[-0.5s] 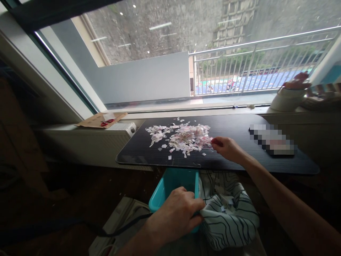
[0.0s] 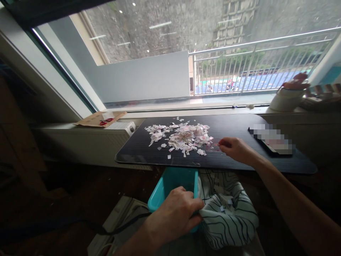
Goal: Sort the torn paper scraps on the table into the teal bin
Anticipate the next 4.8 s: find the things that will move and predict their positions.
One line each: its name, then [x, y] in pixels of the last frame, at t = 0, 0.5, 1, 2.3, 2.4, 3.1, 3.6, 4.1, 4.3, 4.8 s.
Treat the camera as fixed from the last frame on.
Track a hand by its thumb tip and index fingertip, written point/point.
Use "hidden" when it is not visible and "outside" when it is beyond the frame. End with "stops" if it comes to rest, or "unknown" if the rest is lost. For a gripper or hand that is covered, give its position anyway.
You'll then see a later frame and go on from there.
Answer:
pink transparent protractor: [213, 146] [213, 150] [215, 147] [216, 146] [214, 147] [216, 150] [220, 149] [223, 149] [223, 146] [229, 161]
right hand: [219, 147]/[218, 149] [221, 149]/[220, 152] [221, 147]/[220, 148] [223, 147]/[222, 149] [223, 148]/[222, 149] [223, 149]/[222, 151] [227, 148]/[227, 150] [230, 150]/[230, 153] [230, 148]/[229, 150] [236, 160]/[237, 163]

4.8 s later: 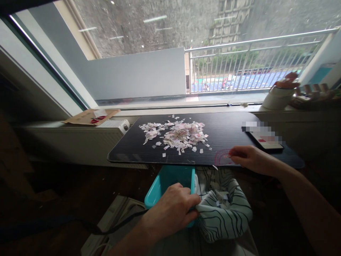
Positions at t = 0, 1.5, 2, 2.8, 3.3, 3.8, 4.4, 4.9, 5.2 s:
pink transparent protractor: [223, 159] [210, 151] [216, 158] [213, 152] [208, 147] [202, 143] [212, 155] [212, 159] [201, 158]
small white paper scrap: [201, 151] [203, 156] [207, 162] [207, 162] hidden hidden hidden hidden hidden
right hand: [230, 157]/[230, 161] [217, 150]/[217, 153] [223, 157]/[223, 160] [220, 152]/[221, 155] [213, 147]/[212, 149] [209, 145]/[208, 146] [219, 155]/[218, 157] [221, 159]/[219, 161] [210, 157]/[208, 159]

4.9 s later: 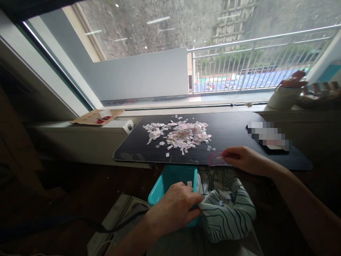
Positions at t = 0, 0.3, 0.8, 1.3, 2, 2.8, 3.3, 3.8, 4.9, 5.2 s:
teal plastic bin: [174, 183] [173, 184] [200, 186] [204, 184] [203, 186] [204, 187] [204, 187] [205, 186] [201, 186] [201, 186]
striped cloth bag: [226, 204] [226, 205] [261, 212] [268, 217] [263, 211] [265, 212] [264, 211] [265, 212] [262, 211] [261, 210]
pink transparent protractor: [216, 159] [205, 158] [223, 144] [217, 146] [215, 155] [217, 145] [216, 149] [215, 155] [218, 136] [217, 139]
left hand: [200, 211]/[197, 210] [199, 212]/[195, 210] [234, 225]/[225, 220] [237, 223]/[229, 219] [236, 225]/[227, 218] [240, 229]/[229, 220] [239, 228]/[229, 220] [238, 227]/[229, 219] [235, 225]/[226, 219] [234, 223]/[225, 218]
right hand: [225, 160]/[223, 162] [214, 158]/[212, 159] [231, 148]/[229, 147] [225, 147]/[222, 147] [223, 157]/[220, 158] [225, 149]/[224, 149] [223, 151]/[221, 152] [223, 157]/[220, 156] [226, 138]/[223, 138] [223, 141]/[222, 141]

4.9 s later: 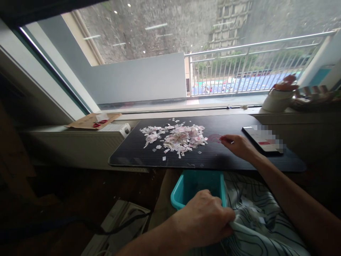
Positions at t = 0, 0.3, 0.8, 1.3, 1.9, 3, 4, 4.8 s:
pink transparent protractor: [215, 139] [214, 142] [212, 143] [203, 147] [206, 146] [209, 155] [202, 142] [208, 154]
right hand: [222, 141]/[219, 141] [220, 144]/[218, 144] [219, 146]/[218, 146] [210, 146]/[208, 147] [214, 148]/[212, 148] [217, 158]/[214, 158] [210, 145]/[209, 145] [216, 155]/[213, 156]

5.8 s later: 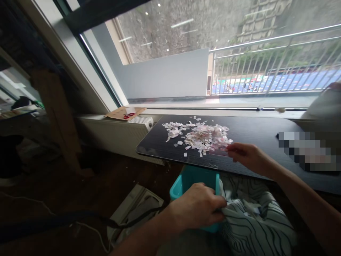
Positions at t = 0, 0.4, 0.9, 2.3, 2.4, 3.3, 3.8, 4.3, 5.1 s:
teal plastic bin: [196, 186] [158, 183] [154, 185] [158, 183] [159, 183] [182, 185] [181, 184] [180, 185] [175, 183]
striped cloth bag: [254, 215] [203, 200] [198, 198] [203, 199] [203, 198] [234, 211] [233, 212] [231, 211] [225, 207]
pink transparent protractor: [218, 149] [191, 148] [193, 149] [198, 155] [200, 155] [210, 148] [212, 149] [209, 149] [214, 154]
left hand: [224, 220]/[217, 212] [180, 205]/[178, 205] [177, 201]/[176, 202] [181, 200]/[179, 202] [181, 201]/[180, 202] [204, 218]/[200, 214] [203, 217]/[200, 213] [202, 216]/[198, 212] [198, 209]/[195, 206]
right hand: [227, 153]/[225, 153] [198, 149]/[197, 151] [201, 149]/[199, 151] [205, 155]/[204, 158] [207, 156]/[207, 159] [217, 150]/[215, 151] [218, 151]/[216, 153] [215, 152]/[213, 152] [221, 156]/[218, 157]

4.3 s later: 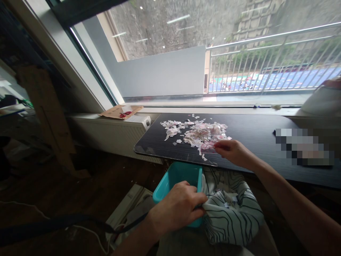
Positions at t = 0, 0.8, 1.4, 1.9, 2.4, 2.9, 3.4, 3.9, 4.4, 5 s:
teal plastic bin: [180, 183] [175, 182] [174, 181] [175, 181] [174, 182] [200, 186] [199, 186] [205, 184] [210, 188] [210, 185]
striped cloth bag: [232, 207] [225, 204] [224, 203] [225, 203] [224, 203] [256, 222] [257, 223] [257, 236] [267, 234] [268, 238]
pink transparent protractor: [208, 147] [213, 152] [211, 155] [207, 148] [216, 159] [235, 144] [236, 143] [251, 194] [246, 191] [248, 216]
left hand: [203, 213]/[199, 209] [199, 206]/[196, 204] [199, 206]/[195, 204] [199, 206]/[195, 204] [198, 204]/[195, 204] [222, 228]/[219, 221] [220, 232]/[216, 218] [216, 229]/[233, 214] [241, 247]/[244, 216] [241, 251]/[241, 214]
right hand: [214, 149]/[212, 150] [220, 153]/[217, 155] [218, 155]/[216, 156] [214, 151]/[212, 152] [223, 160]/[221, 162] [242, 147]/[240, 146] [242, 146]/[240, 145] [264, 194]/[257, 198] [264, 203]/[255, 205] [268, 225]/[266, 233]

